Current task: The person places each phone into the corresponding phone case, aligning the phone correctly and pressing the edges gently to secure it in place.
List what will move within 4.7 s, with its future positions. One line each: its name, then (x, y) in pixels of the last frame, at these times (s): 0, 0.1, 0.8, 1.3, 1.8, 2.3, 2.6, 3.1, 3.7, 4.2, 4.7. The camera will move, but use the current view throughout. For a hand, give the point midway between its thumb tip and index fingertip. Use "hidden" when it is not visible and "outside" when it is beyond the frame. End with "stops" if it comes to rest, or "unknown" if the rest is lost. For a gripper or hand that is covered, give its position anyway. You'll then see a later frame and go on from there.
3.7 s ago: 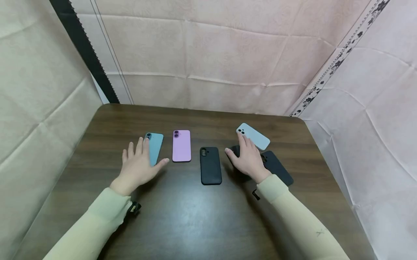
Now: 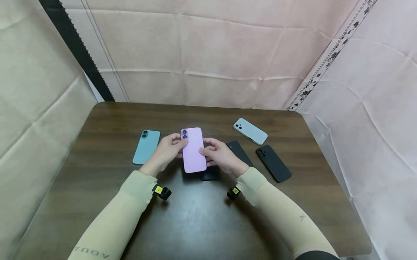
right hand: (199, 145) (199, 146) (201, 155) (203, 156) (206, 149) (237, 143) (255, 146) (266, 153) (267, 155) stops

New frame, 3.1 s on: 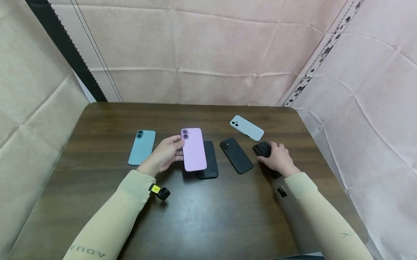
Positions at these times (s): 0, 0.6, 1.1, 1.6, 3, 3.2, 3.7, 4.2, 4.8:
black phone case: (269, 158) (269, 159) (270, 160) (269, 159) (250, 146) (244, 146) (228, 144) (220, 146) (210, 148)
right hand: (263, 149) (264, 152) (265, 152) (266, 152) (252, 136) (246, 135) (231, 133) (222, 135) (211, 137)

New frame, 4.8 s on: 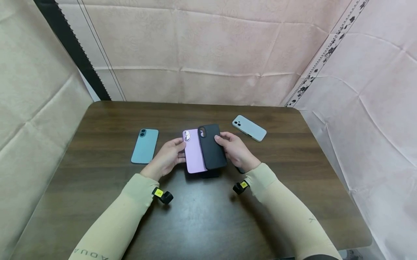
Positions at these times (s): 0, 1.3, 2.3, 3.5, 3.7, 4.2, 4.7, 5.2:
black phone case: (212, 147) (203, 148) (201, 149) (199, 150) stops
right hand: (214, 136) (207, 140) (206, 140) stops

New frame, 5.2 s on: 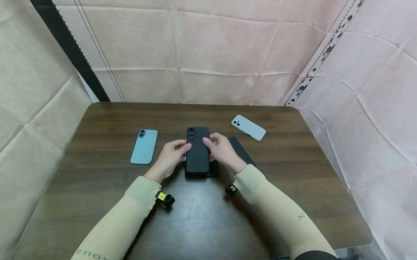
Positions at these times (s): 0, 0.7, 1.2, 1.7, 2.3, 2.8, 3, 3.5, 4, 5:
pink-purple phone: (197, 149) (199, 147) (194, 142) (193, 141) (193, 146) (192, 147) (191, 147) (192, 143) (196, 143) (196, 140)
black phone case: (197, 149) (199, 147) (194, 142) (193, 141) (193, 146) (192, 147) (191, 147) (192, 143) (196, 143) (196, 140)
left hand: (189, 143) (193, 149) (187, 143) (186, 141) (178, 127) (177, 129) (176, 129) (176, 126) (180, 131) (179, 137)
right hand: (203, 140) (205, 139) (200, 144) (199, 150) (199, 155) (199, 156) (197, 156) (198, 151) (203, 149) (209, 140)

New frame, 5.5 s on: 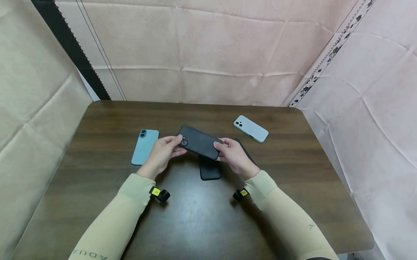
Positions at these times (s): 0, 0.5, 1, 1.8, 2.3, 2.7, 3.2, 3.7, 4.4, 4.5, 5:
left hand: (181, 138) (185, 136) (184, 136) (178, 131) (181, 132) (182, 133) (185, 138) (185, 137) (188, 143) stops
right hand: (213, 144) (210, 147) (202, 155) (201, 160) (201, 157) (202, 158) (202, 154) (201, 153) (202, 149) stops

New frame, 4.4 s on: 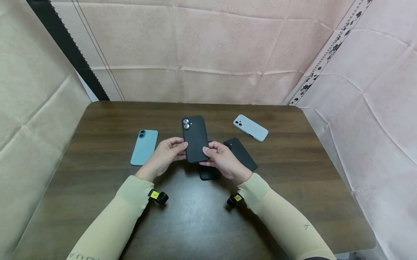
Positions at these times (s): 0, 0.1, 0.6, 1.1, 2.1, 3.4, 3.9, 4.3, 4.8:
left hand: (187, 143) (187, 143) (186, 144) (189, 148) (188, 152) (190, 152) stops

